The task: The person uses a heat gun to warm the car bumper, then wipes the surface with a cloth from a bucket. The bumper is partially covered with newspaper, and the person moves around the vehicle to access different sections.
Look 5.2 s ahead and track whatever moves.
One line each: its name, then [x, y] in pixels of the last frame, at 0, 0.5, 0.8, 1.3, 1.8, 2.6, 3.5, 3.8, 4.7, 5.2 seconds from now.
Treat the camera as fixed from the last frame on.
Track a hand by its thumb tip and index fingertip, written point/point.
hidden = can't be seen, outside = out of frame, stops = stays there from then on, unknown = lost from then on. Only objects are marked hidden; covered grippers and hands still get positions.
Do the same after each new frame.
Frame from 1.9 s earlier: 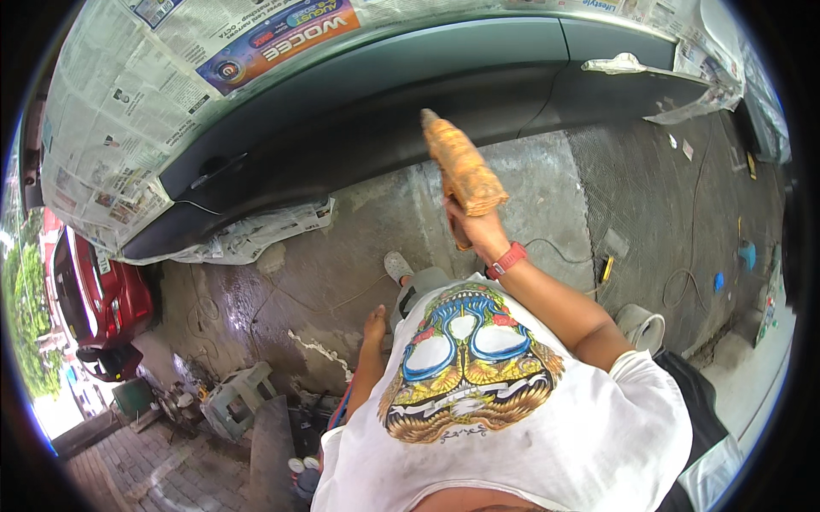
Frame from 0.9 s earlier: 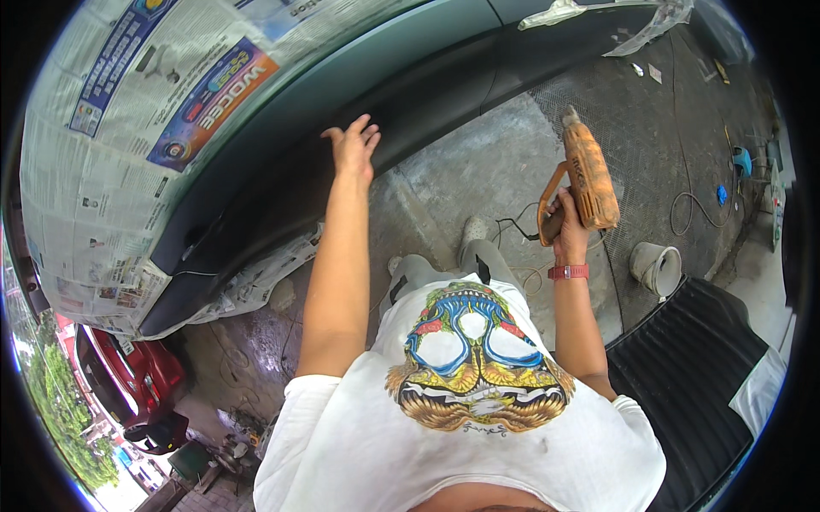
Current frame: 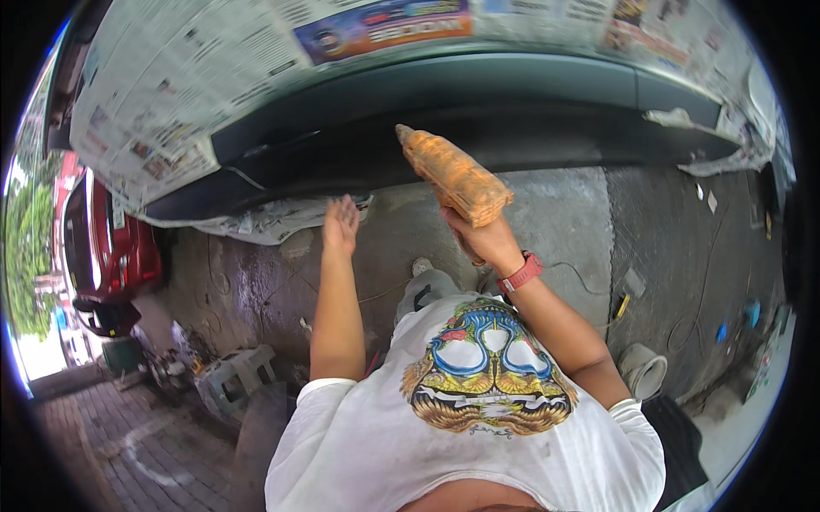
orange heat gun: [456, 178] [320, 157] [480, 139] [462, 176] [289, 220] [595, 187] [683, 165] [612, 186] [605, 207] [424, 210]
left hand: [332, 201]/[336, 197] [375, 338]/[371, 336] [352, 286]/[353, 283] [371, 294]/[369, 293] [356, 320]/[355, 319] [351, 276]/[351, 274] [379, 284]/[381, 283] [385, 279]/[384, 277] [388, 284]/[380, 278] [451, 240]/[442, 228]
right hand: [444, 212]/[446, 190] [317, 193]/[322, 183] [460, 175]/[469, 168] [438, 215]/[452, 192] [302, 241]/[302, 218] [547, 193]/[555, 195] [657, 154]/[657, 157] [591, 198]/[594, 192] [581, 206]/[580, 212] [443, 239]/[438, 216]

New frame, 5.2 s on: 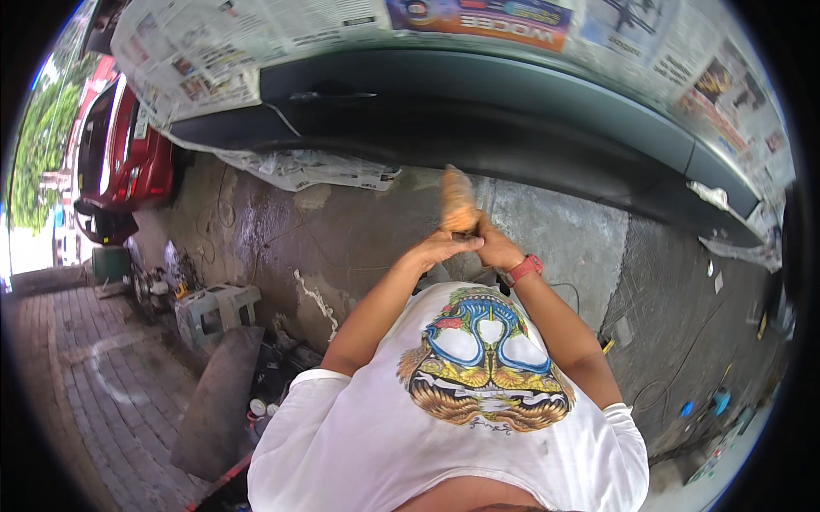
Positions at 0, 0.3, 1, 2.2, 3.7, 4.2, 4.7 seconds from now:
orange heat gun: [457, 202] [352, 185] [353, 179] [307, 186] [496, 151] [685, 220] [555, 213]
left hand: [476, 239]/[469, 225] [372, 196]/[369, 191] [358, 199]/[350, 188] [332, 183]/[332, 187] [499, 202]/[502, 191] [527, 247]/[537, 211] [469, 155]/[487, 122]
right hand: [467, 236]/[468, 212] [426, 254]/[414, 221] [516, 275]/[522, 260] [537, 311]/[545, 301] [478, 240]/[508, 200] [647, 232]/[662, 229] [535, 247]/[550, 232]

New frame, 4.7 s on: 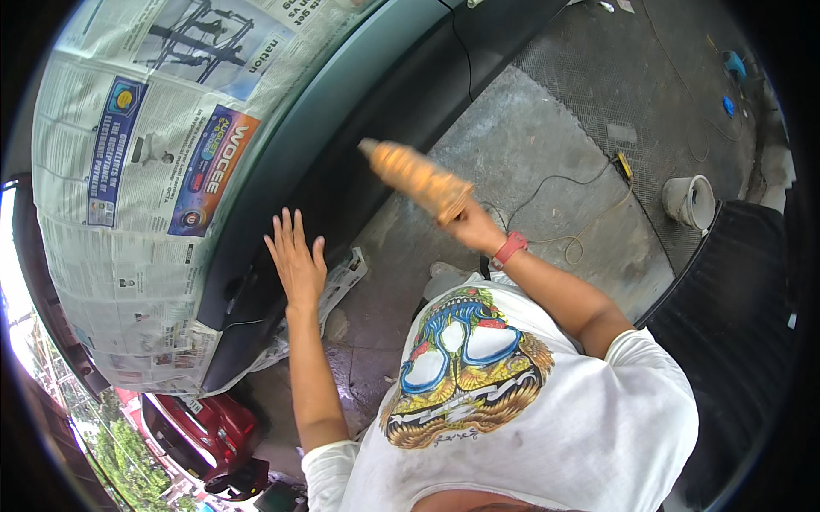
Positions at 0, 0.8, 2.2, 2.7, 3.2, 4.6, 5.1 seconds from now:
orange heat gun: [419, 180] [476, 118] [483, 158] [490, 152] [500, 136] [464, 163] [491, 132]
left hand: [320, 240]/[298, 213] [297, 232]/[289, 195] [396, 331]/[383, 326] [404, 322]/[395, 324] [420, 284]/[413, 282] [397, 313]/[393, 306] [390, 308]/[385, 302]
right hand: [437, 219]/[436, 193] [469, 156]/[471, 145] [484, 173]/[482, 175] [487, 170]/[490, 165] [487, 143]/[493, 143] [461, 182]/[465, 174] [483, 151]/[485, 138]

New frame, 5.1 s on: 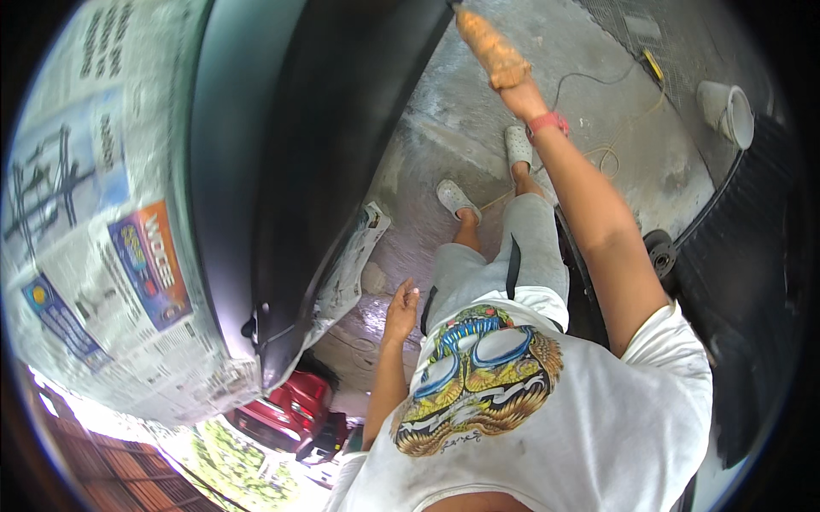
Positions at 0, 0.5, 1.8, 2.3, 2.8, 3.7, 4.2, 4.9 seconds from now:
orange heat gun: [493, 51] [399, 248] [425, 181] [330, 326] [414, 247] [270, 363] [285, 236] outside
left hand: [416, 290]/[409, 280] [400, 310]/[395, 302] [438, 293]/[434, 288] [446, 321]/[450, 318] [411, 305]/[415, 299] [441, 311]/[444, 305] [414, 288]/[415, 283] [444, 281]/[447, 276]
right hand: [489, 79]/[487, 61] [420, 259]/[411, 242] [452, 217]/[437, 187] [358, 339]/[345, 323] [421, 274]/[420, 257] [299, 377]/[294, 367] [333, 275]/[328, 245] outside

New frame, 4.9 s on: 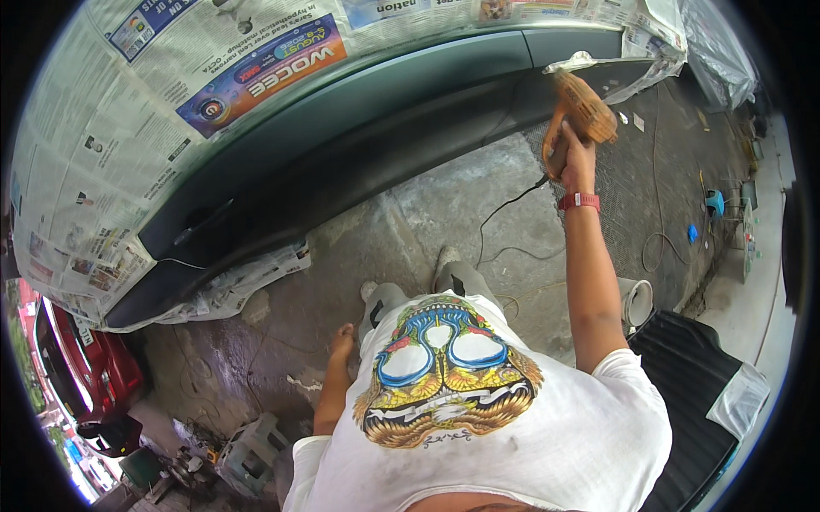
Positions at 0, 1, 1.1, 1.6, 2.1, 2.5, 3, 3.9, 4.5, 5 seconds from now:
orange heat gun: [583, 109] [300, 258] [326, 243] [533, 153] [459, 201] [333, 275] [429, 214] [339, 263] [464, 185] [517, 156]
left hand: [350, 324]/[351, 324] [323, 349]/[321, 348] [324, 347]/[324, 348] [339, 316]/[336, 315] [322, 347]/[316, 345] [296, 355]/[290, 349] [313, 350]/[305, 346] [312, 363]/[305, 358] [332, 344]/[329, 344] [339, 327]/[335, 325]
right hand: [561, 123]/[564, 120] [316, 288]/[312, 262] [336, 274]/[333, 245] [515, 176]/[520, 169] [451, 219]/[452, 210] [342, 288]/[342, 277] [424, 227]/[430, 219] [349, 281]/[350, 268] [454, 211]/[461, 199] [496, 183]/[501, 177]

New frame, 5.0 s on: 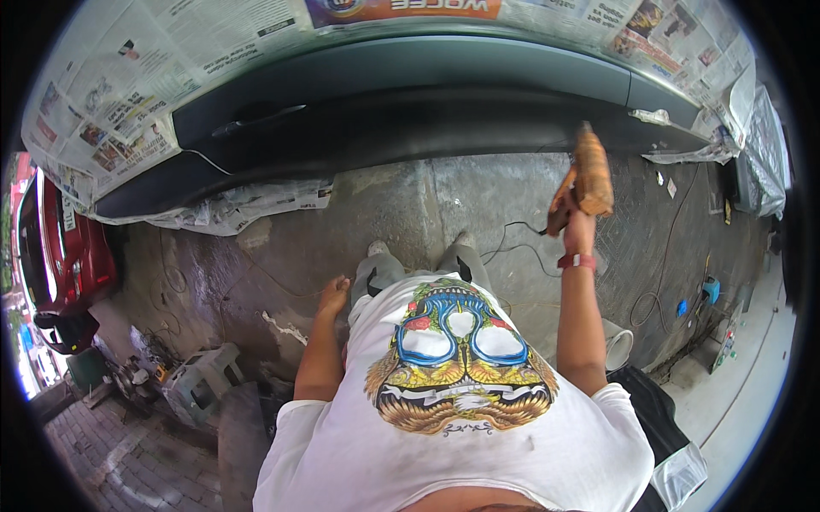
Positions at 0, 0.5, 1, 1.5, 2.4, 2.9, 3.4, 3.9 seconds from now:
orange heat gun: [589, 174] [359, 191] [511, 154] [663, 171] [229, 224] [436, 186] [401, 214] [428, 212]
left hand: [347, 278]/[341, 276] [335, 299]/[334, 304] [335, 290]/[334, 291] [355, 281]/[352, 280] [327, 313]/[328, 315] [318, 305]/[319, 306] [279, 313]/[275, 311] [324, 262]/[317, 255]
right hand: [564, 191]/[567, 186] [357, 232]/[361, 205] [496, 193]/[498, 183] [637, 167]/[638, 169] [249, 239]/[250, 223] [423, 202]/[426, 202] [387, 220]/[385, 225] [419, 212]/[413, 218]

